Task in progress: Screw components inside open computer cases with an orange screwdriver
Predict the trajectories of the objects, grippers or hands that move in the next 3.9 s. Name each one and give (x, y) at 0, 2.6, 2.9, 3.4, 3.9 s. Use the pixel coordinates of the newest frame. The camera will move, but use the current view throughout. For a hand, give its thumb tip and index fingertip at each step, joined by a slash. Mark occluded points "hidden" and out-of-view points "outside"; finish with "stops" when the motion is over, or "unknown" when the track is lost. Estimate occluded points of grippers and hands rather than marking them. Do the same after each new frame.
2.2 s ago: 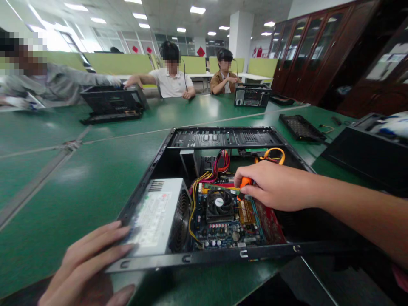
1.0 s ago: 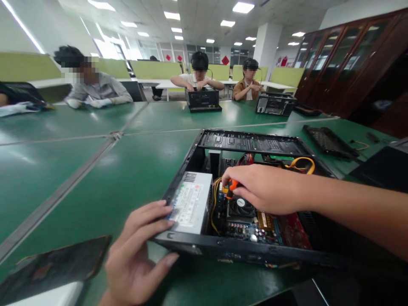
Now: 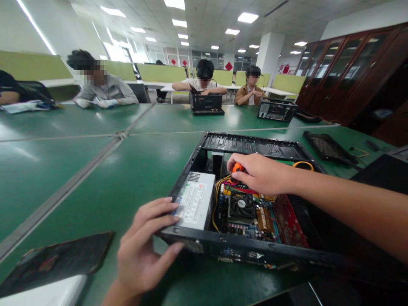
orange and black screwdriver: (237, 170) (137, 200) (213, 203) (235, 200) (229, 197)
open computer case with silver power supply: (250, 202) outside (29, 157) (29, 157) hidden
left hand: (175, 237)/(178, 223) (107, 139)/(83, 124) (194, 173)/(191, 168) (233, 206)/(238, 193) (227, 200)/(230, 195)
right hand: (234, 177)/(230, 176) (76, 192)/(97, 183) (193, 192)/(192, 193) (242, 182)/(236, 192) (232, 204)/(227, 204)

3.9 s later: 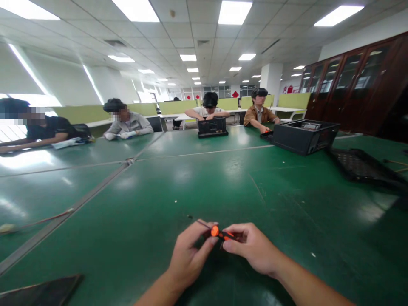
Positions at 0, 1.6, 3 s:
open computer case with black-labelled power supply: hidden outside (212, 221)
left hand: (214, 238)/(218, 231) (362, 201)/(333, 188) (240, 195)/(228, 176)
right hand: (221, 245)/(218, 242) outside unknown

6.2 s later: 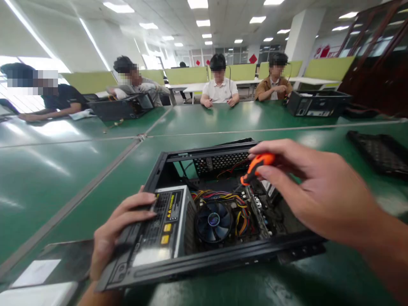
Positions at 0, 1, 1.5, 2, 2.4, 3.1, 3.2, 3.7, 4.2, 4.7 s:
orange and black screwdriver: (254, 169) (225, 177) (224, 178) (225, 178) (223, 202) (219, 203) (204, 204) (191, 213) (189, 208) (195, 185)
left hand: (133, 229)/(155, 215) (141, 229)/(153, 221) (132, 230)/(150, 223) unknown
right hand: (296, 211)/(287, 192) (230, 178)/(219, 172) (230, 181)/(219, 174) (229, 180)/(217, 168) (227, 206)/(211, 196) (229, 207)/(205, 191) (214, 209)/(193, 190) (198, 218)/(181, 205) (197, 206)/(176, 195) (197, 186)/(186, 175)

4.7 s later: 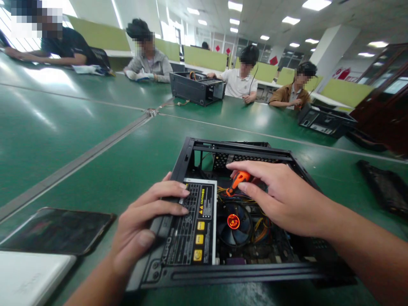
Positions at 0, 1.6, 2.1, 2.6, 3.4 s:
orange and black screwdriver: (238, 182) (331, 281) (236, 238) (170, 208) (271, 218)
open computer case with black-labelled power supply: (233, 217) (248, 216) (95, 182) outside hidden
left hand: (154, 237)/(185, 217) (231, 216)/(223, 201) unknown
right hand: (242, 184)/(227, 168) (310, 237)/(295, 204) unknown

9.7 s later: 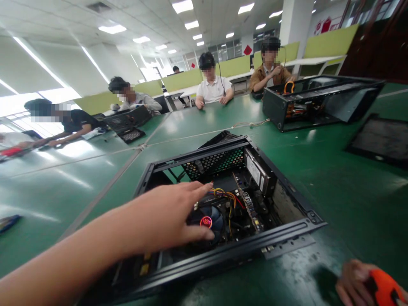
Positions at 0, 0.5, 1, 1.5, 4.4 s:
orange and black screwdriver: hidden (219, 167) (210, 180) (206, 185) (167, 236)

